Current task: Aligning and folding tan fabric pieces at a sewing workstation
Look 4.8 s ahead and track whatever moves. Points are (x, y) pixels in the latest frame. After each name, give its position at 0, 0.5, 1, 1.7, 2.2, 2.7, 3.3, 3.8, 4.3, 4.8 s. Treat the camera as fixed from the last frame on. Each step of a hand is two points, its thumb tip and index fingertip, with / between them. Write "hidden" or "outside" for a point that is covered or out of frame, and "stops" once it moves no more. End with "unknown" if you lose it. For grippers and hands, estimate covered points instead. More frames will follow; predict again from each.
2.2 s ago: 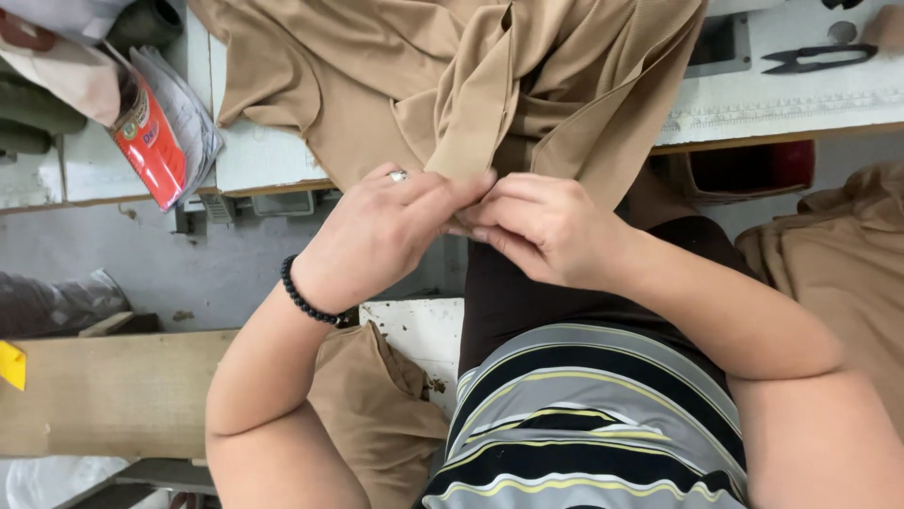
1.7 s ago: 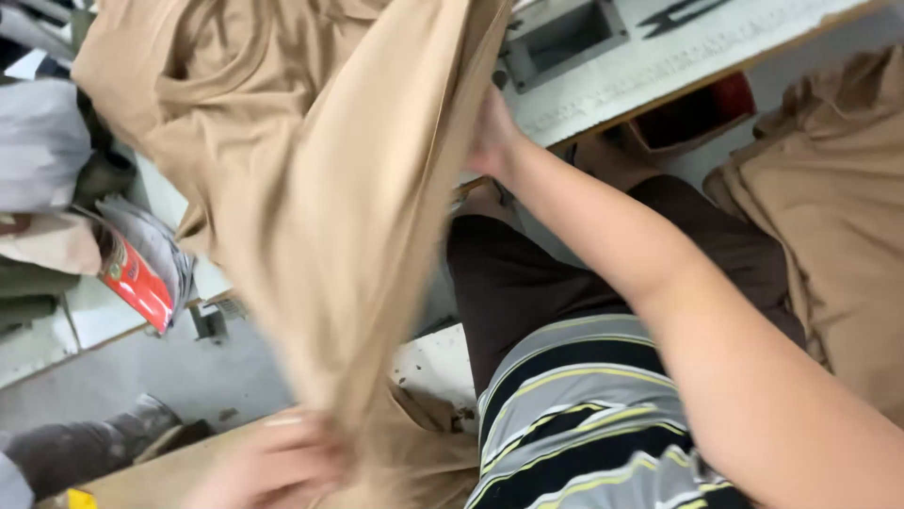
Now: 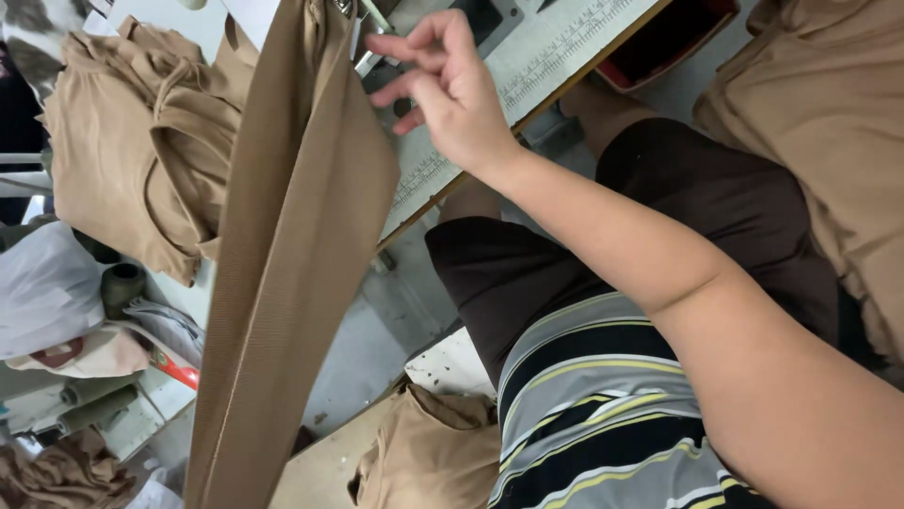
tan sleeveless top with ribbed hem band: hidden (300, 220) (345, 244) (358, 250) (356, 239) (363, 236) (372, 249) stops
right hand: (409, 81)/(410, 59) (379, 152)/(387, 154) (401, 117)/(433, 91) (389, 118)/(405, 135) (405, 99)/(425, 127) (432, 167)/(451, 182) (411, 131)/(410, 134) (444, 160)/(447, 164) (456, 172)/(469, 160) (454, 166)/(473, 172)

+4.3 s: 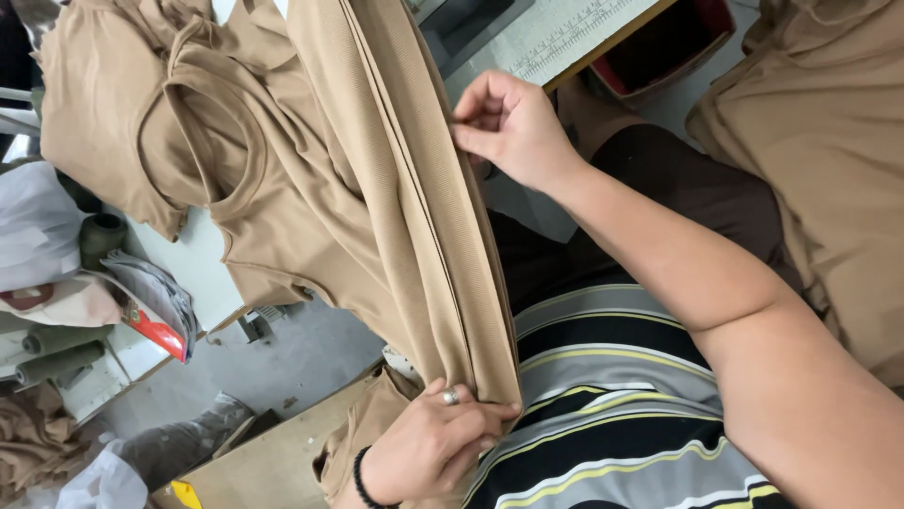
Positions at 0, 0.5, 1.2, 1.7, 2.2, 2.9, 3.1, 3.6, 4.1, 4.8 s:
tan sleeveless top with ribbed hem band: (364, 198) (364, 192) (322, 153) (335, 146) (338, 151) (340, 134) (341, 144) (342, 145) (313, 117) (310, 115)
left hand: (491, 436)/(494, 439) (482, 436)/(496, 431) (466, 370)/(468, 378) (466, 327)/(477, 315) (496, 316)/(500, 311) (482, 277)/(489, 274) (482, 278)/(486, 280) (488, 280)/(492, 279) (452, 202)/(463, 189) (396, 152)/(399, 143)
right hand: (451, 134)/(464, 121) (450, 127)/(467, 134) (423, 53)/(440, 38) (439, 84)/(460, 65) (416, 71)/(430, 86) (435, 89)/(471, 65) (467, 125)/(495, 106) (410, 47)/(438, 24) (393, 21)/(431, 4) (420, 58)/(446, 40)

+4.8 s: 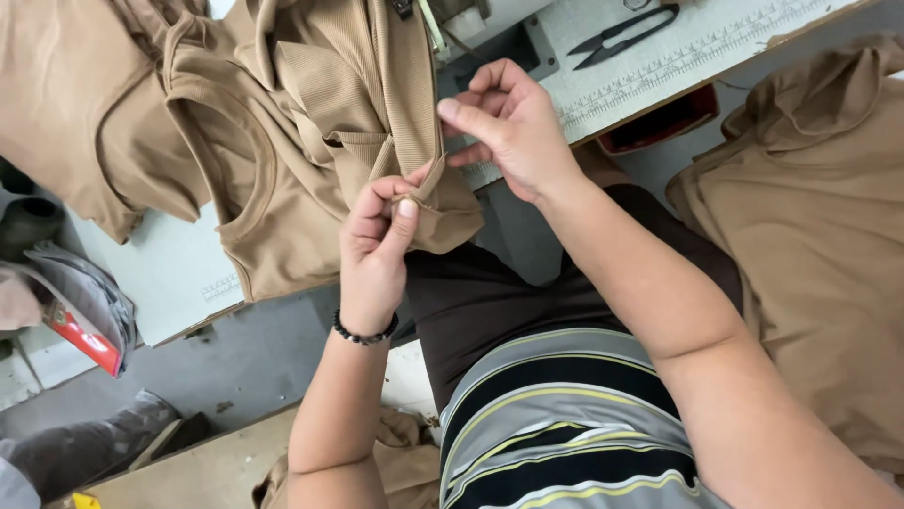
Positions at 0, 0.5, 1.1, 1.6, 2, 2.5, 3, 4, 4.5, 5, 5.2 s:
tan sleeveless top with ribbed hem band: (322, 148) (322, 155) (325, 159) (328, 157) (328, 156) (322, 140) (305, 126) (289, 104) (289, 122) (298, 133) (304, 132)
left hand: (411, 202)/(416, 192) (437, 217)/(439, 209) (448, 216)/(448, 211) (450, 216)/(449, 210) (449, 213)/(448, 208) (463, 207)/(463, 197) (430, 93)/(425, 92) (455, 144)/(398, 133) (375, 38)/(387, 37) (376, 62)/(366, 57) (404, 41)/(380, 50)
right hand: (446, 105)/(474, 91) (444, 105)/(474, 92) (448, 165)/(450, 163) (452, 142)/(479, 126) (449, 132)/(486, 121) (420, 65)/(466, 47) (430, 56)/(469, 38) (428, 79)/(452, 59) (432, 86)/(455, 66) unknown

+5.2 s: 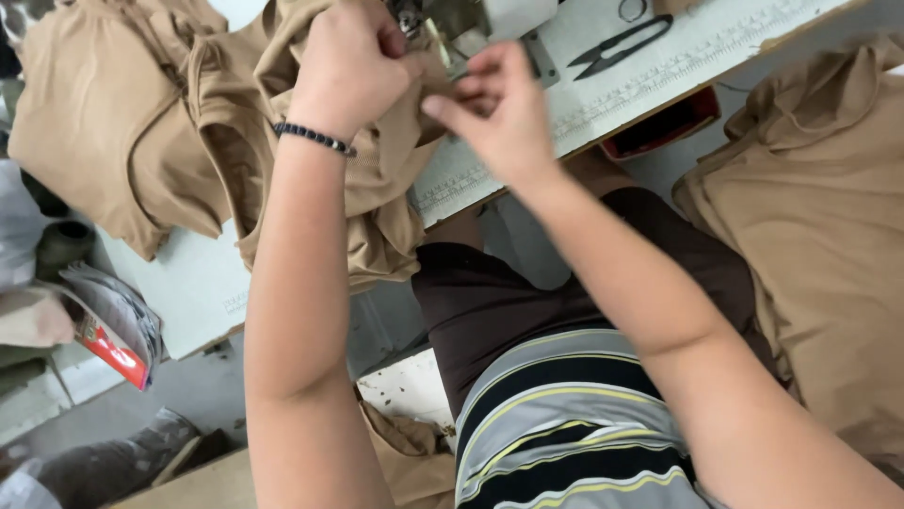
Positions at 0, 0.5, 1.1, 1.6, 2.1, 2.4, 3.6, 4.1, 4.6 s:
tan sleeveless top with ribbed hem band: (325, 148) (319, 141) (343, 140) (347, 144) (304, 145) (295, 150) (311, 142) (311, 134) (303, 137)
left hand: (417, 60)/(395, 70) (399, 42)/(400, 48) (393, 38)/(406, 43) (391, 39)/(400, 49) (407, 73)/(410, 64) (420, 89)/(412, 97) (435, 121)/(419, 77) (423, 74)/(427, 59) (424, 63)/(427, 57)
right hand: (434, 97)/(474, 64) (430, 125)/(465, 68) (429, 115)/(462, 56) (427, 114)/(456, 55) (428, 119)/(452, 59) (454, 123)/(438, 98) (450, 103)/(443, 99) (444, 99)/(472, 93) (437, 103)/(471, 81)

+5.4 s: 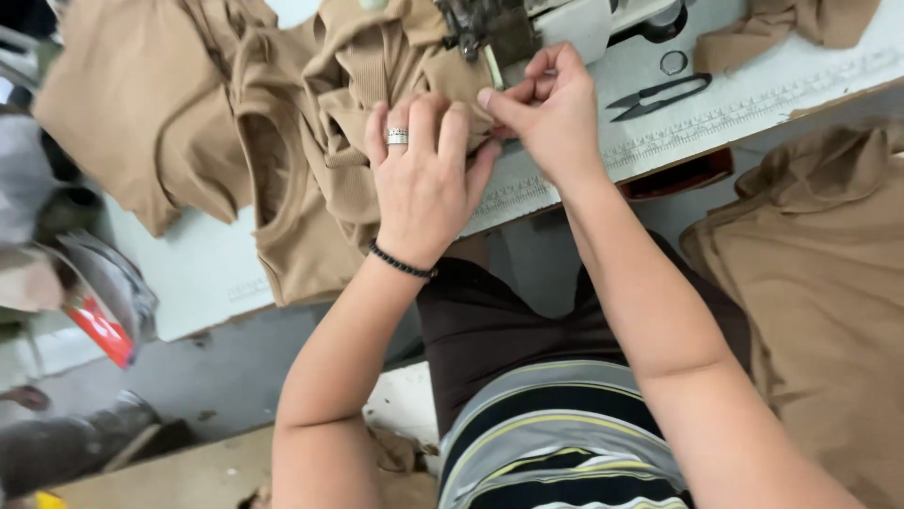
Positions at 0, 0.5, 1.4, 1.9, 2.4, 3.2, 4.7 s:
tan sleeveless top with ribbed hem band: (346, 148) (353, 172) (370, 160) (370, 156) (370, 159) (359, 159) (381, 149)
left hand: (485, 137)/(454, 110) (476, 202)/(452, 216) (518, 213)/(492, 216) (496, 216)/(493, 220) (509, 210)/(493, 221) (482, 90)/(476, 87) (356, 109)/(339, 92)
right hand: (483, 93)/(526, 78) (484, 124)/(524, 106) (497, 135)/(496, 137) (495, 139)/(490, 142) (505, 137)/(527, 144) (496, 133)/(522, 111) (468, 148)/(458, 131)

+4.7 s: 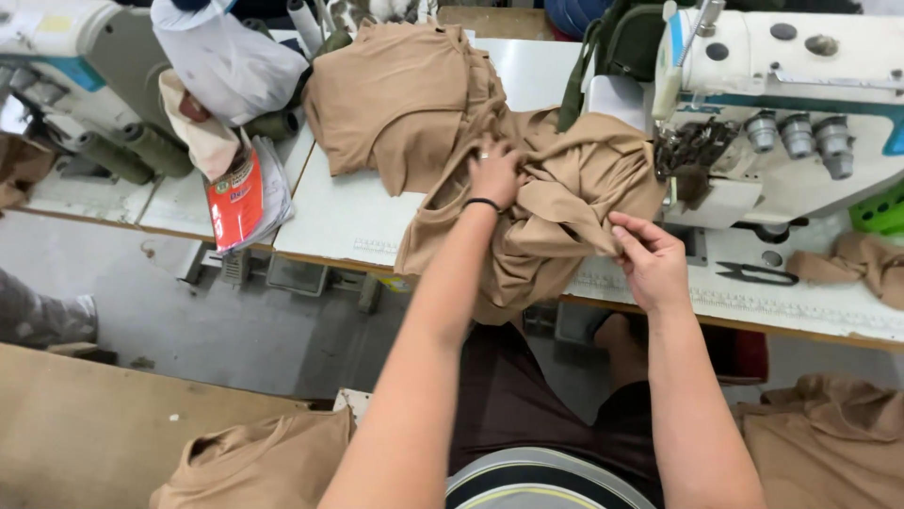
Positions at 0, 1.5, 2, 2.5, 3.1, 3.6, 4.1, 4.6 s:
tan sleeveless top with ribbed hem band: (537, 205) (428, 158) (498, 250) (514, 251) (552, 260) (565, 254) (561, 253) (550, 260)
left hand: (526, 174)/(520, 159) (150, 58)/(105, 36) (370, 395)/(367, 392) (411, 449)/(424, 450) (446, 482)/(445, 488) (439, 475)/(434, 478) (447, 489)/(445, 489) (491, 476)/(498, 486)
right hand: (616, 230)/(613, 216) (480, 194)/(450, 186) (623, 268)/(619, 268) (645, 230)/(663, 234) (644, 223)/(629, 223) (656, 221)/(640, 224) (659, 227)/(649, 237) (630, 256)/(629, 261)

